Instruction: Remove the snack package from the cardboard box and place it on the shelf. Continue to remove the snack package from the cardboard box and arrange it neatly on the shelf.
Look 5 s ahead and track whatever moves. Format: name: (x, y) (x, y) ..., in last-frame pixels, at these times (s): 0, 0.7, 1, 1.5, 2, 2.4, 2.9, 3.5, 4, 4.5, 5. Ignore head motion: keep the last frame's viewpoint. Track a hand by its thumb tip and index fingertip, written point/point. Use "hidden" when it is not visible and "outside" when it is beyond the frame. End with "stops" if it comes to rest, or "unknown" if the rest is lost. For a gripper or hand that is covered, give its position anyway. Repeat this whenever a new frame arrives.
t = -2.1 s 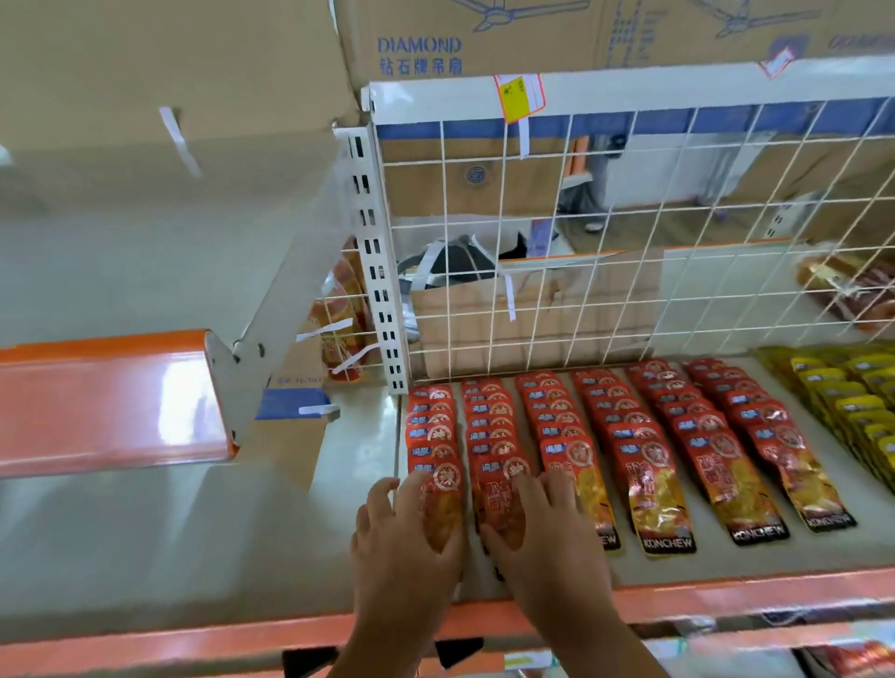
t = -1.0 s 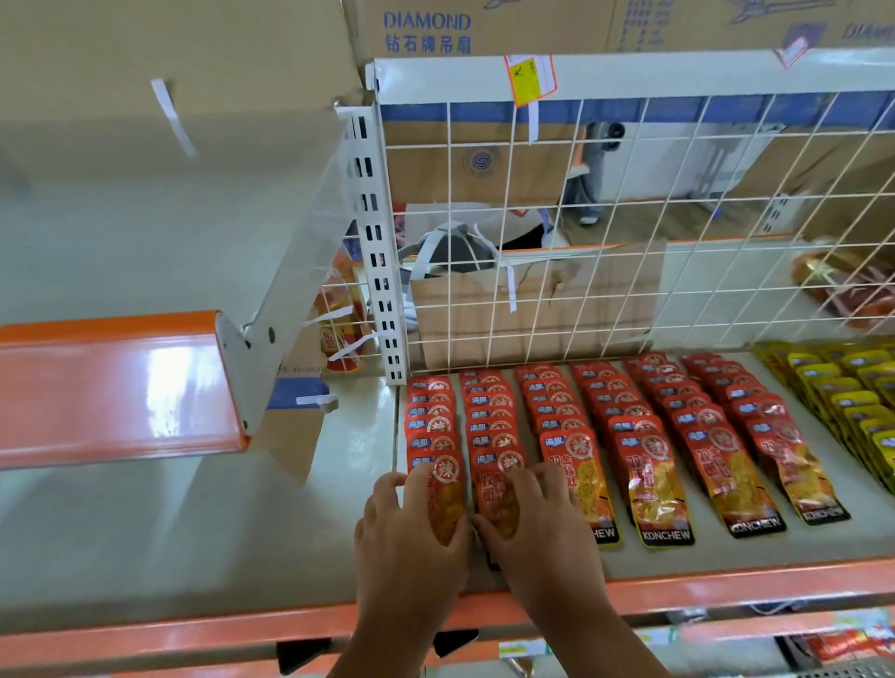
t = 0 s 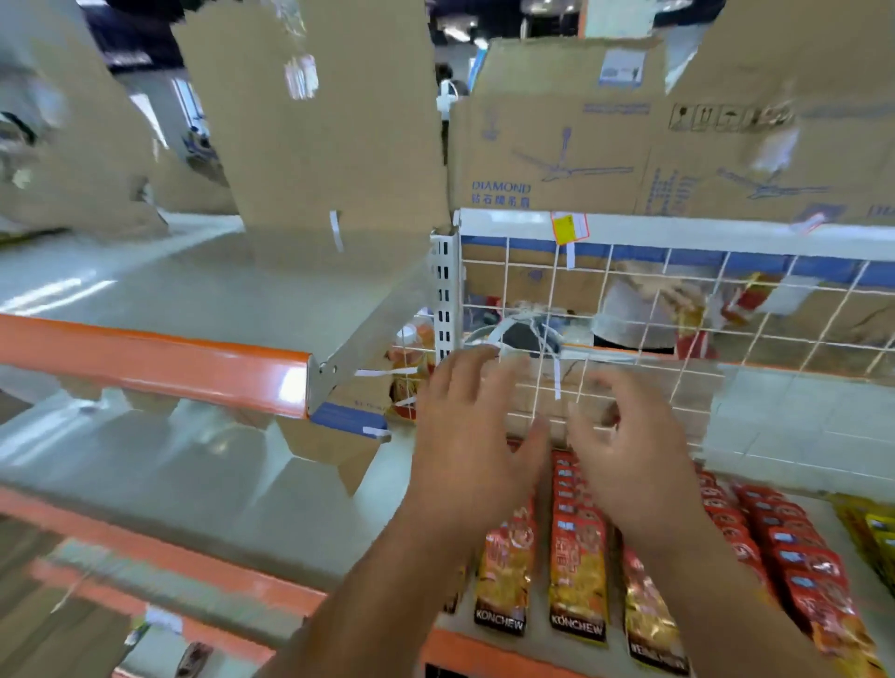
yellow snack packet: hidden hidden hidden outside outside outside (20, 226) (5, 240) stops
left hand: (538, 414)/(522, 359) (112, 206)/(116, 196) outside outside outside outside outside outside outside outside outside
right hand: (567, 406)/(575, 377) (260, 197)/(242, 167) (75, 175)/(73, 170) outside (2, 236)/outside outside/(5, 236) (20, 208)/(24, 219) outside/(36, 240) stops

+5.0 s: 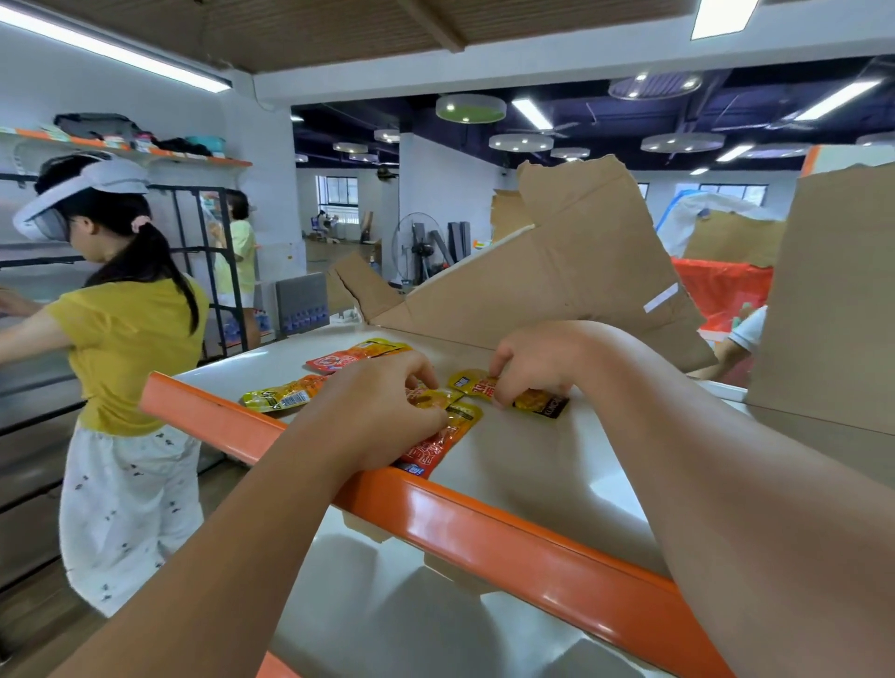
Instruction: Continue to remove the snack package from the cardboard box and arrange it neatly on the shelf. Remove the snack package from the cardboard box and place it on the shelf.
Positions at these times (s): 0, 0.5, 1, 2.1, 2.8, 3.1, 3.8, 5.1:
yellow snack packet: (428, 400) (526, 363) outside hidden hidden hidden hidden hidden
yellow snack packet: (509, 394) (672, 372) hidden hidden hidden hidden hidden hidden
left hand: (449, 405)/(442, 381) (544, 389)/(547, 354) unknown
right hand: (492, 404)/(499, 386) (632, 374)/(651, 364) unknown

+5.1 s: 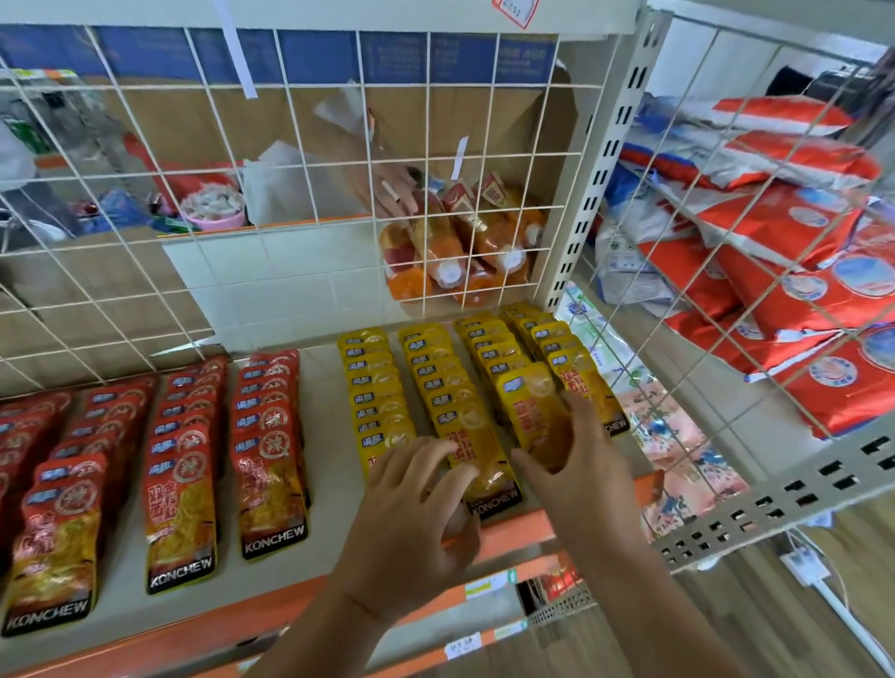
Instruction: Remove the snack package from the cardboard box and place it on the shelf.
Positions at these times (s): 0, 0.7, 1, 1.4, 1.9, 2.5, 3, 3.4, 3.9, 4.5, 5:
yellow snack packet: (536, 415) (587, 393) (585, 395) (586, 394) (588, 400) (601, 415) stops
left hand: (464, 505)/(469, 470) (469, 515)/(468, 483) (472, 519)/(469, 485) (468, 517)/(468, 484) (463, 508)/(464, 459) outside/(158, 563) unknown
right hand: (511, 450)/(560, 390) (576, 417)/(600, 384) (576, 420)/(599, 387) (575, 416)/(603, 386) (573, 426)/(591, 401) (304, 609)/(374, 466) unknown

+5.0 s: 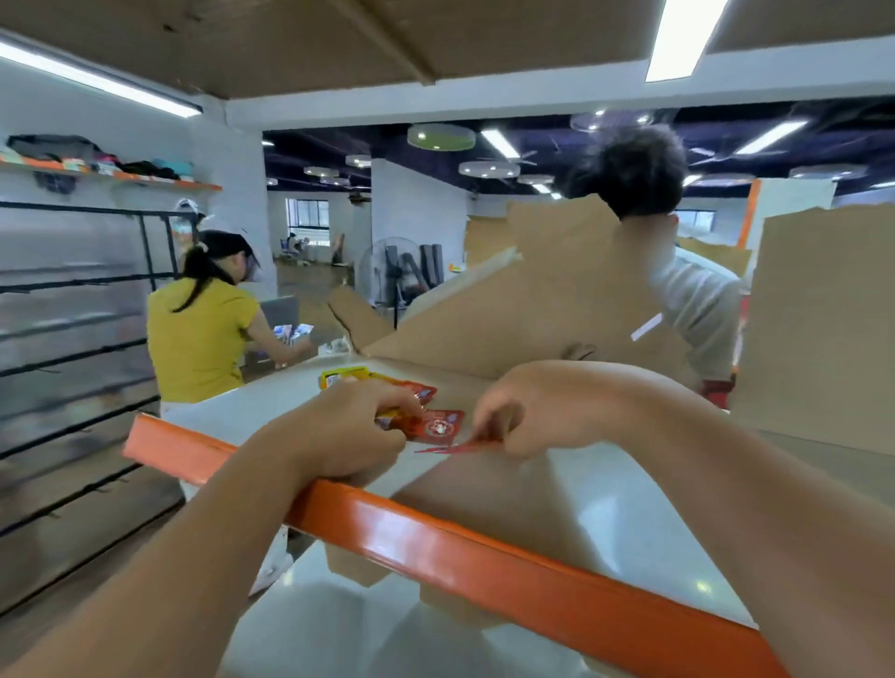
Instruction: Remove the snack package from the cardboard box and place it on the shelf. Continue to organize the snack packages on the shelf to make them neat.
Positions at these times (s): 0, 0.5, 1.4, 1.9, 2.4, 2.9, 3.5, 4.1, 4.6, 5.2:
red snack packet: (417, 425) (396, 402) (428, 430) (576, 434) hidden hidden outside outside outside outside
red snack packet: (468, 446) (507, 449) (528, 449) (758, 479) hidden hidden hidden hidden hidden hidden
left hand: (401, 439)/(438, 421) (379, 373)/(381, 388) (436, 458)/(441, 412) (581, 465)/(561, 417) unknown
right hand: (509, 446)/(475, 449) (506, 449)/(504, 415) (510, 475)/(528, 446) (700, 487)/(683, 443) unknown

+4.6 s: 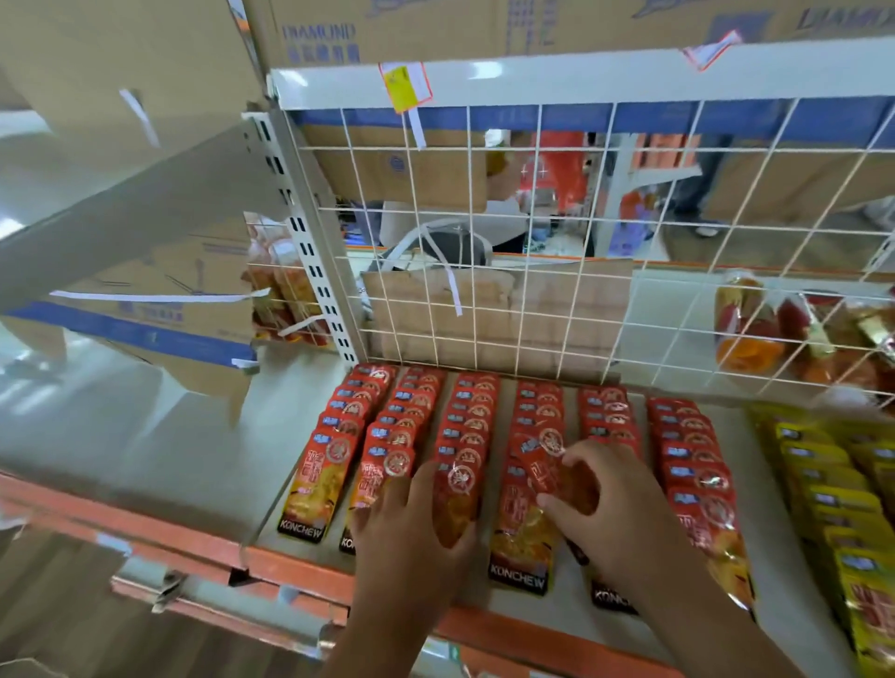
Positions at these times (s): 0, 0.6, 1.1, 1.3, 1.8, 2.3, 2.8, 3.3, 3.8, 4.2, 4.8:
red snack packet: (454, 500) (446, 511) (415, 523) (410, 520) (409, 530) (409, 530) (409, 530) hidden hidden hidden hidden
red snack packet: (562, 482) (556, 512) (442, 544) (427, 540) (427, 576) (427, 576) (427, 576) hidden hidden hidden hidden
left hand: (476, 514)/(428, 452) (471, 543)/(452, 483) (441, 563)/(444, 512) (441, 564)/(445, 517) (443, 562)/(444, 513) (406, 422)/(401, 361) outside outside outside outside outside
right hand: (534, 499)/(557, 462) (538, 526)/(578, 502) (487, 531)/(535, 518) (485, 529)/(539, 514) (504, 528)/(543, 524) (503, 395)/(519, 369) outside outside outside outside outside

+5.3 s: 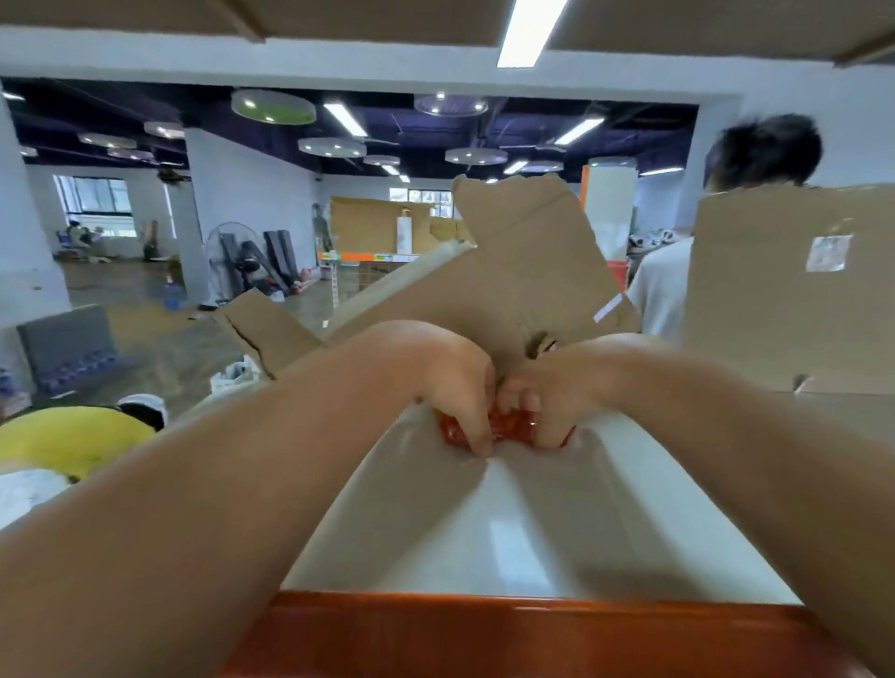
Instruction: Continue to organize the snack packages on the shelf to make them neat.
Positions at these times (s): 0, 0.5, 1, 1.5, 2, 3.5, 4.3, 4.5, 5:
red snack packet: (461, 426) (463, 342) (453, 460) (449, 449) (547, 403) outside outside outside outside
red snack packet: (529, 428) (528, 373) (627, 472) (616, 443) (673, 396) outside outside outside outside
left hand: (489, 454)/(480, 420) (480, 351)/(485, 333) (502, 445)/(461, 427) (475, 466)/(496, 422) (548, 425)/(569, 400) outside outside outside outside
right hand: (543, 451)/(519, 431) (567, 346)/(548, 336) (564, 444)/(597, 422) (594, 460)/(576, 420) (644, 400)/(643, 360) outside outside outside outside

